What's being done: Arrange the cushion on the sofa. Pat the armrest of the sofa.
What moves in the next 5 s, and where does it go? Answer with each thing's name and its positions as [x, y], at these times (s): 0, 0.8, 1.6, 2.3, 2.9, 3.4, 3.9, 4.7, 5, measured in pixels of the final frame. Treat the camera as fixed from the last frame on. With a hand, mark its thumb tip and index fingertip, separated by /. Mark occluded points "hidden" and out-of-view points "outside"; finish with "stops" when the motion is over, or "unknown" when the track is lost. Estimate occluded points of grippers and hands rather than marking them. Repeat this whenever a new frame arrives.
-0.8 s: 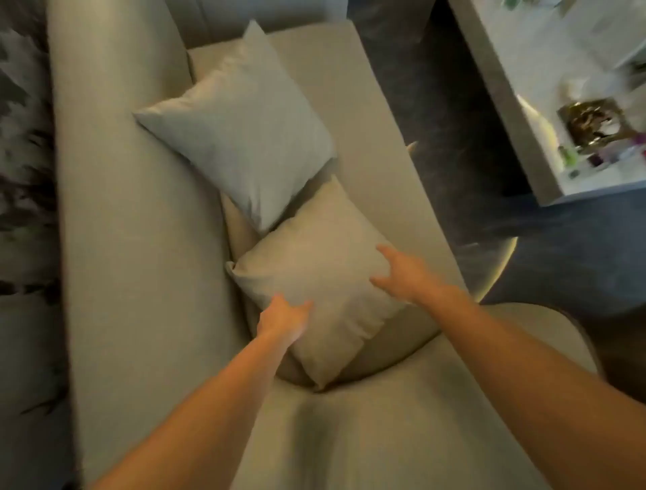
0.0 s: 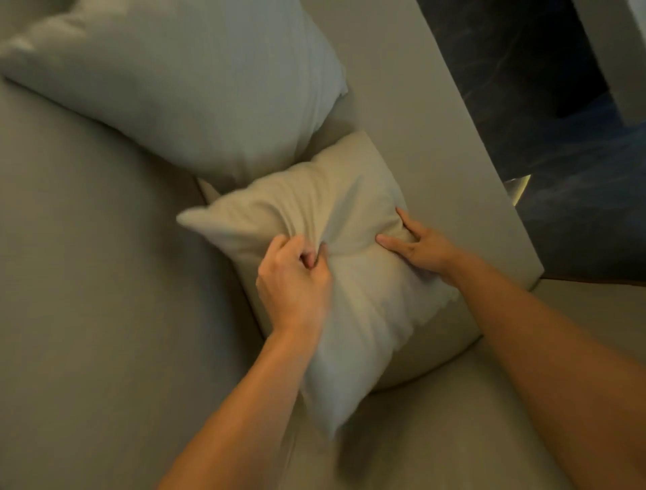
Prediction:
beige square cushion: [331, 265] [186, 145] stops
light grey square cushion: [197, 81] [197, 81] outside outside stops
cream curved sofa section: [333, 303] [333, 303] [333, 303] [333, 303] [333, 303] [379, 293] [384, 309] [338, 215] [325, 188]
left hand: [325, 245]/[311, 268] [164, 54]/[119, 27] outside [33, 120]/[15, 85] outside outside outside outside/[206, 457] [196, 454]/[169, 397]
right hand: [374, 237]/[394, 210] [305, 157]/[320, 152] outside [196, 99]/[213, 92] outside outside outside outside/[368, 437] [321, 475]/[336, 374]

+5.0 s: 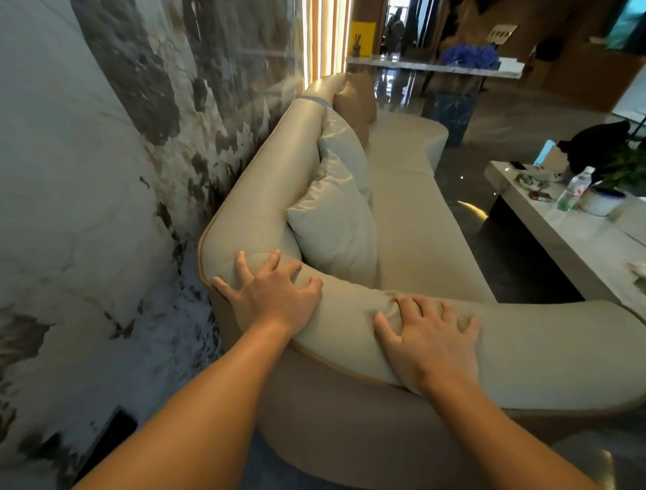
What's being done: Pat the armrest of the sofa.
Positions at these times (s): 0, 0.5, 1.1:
cream curved sofa section: [394, 278] [400, 263] [345, 260]
left hand: [316, 275]/[303, 266] [332, 278]/[326, 279] [373, 305]/[367, 296]
right hand: [379, 312]/[395, 297] [384, 299]/[396, 290] [385, 299]/[397, 301]

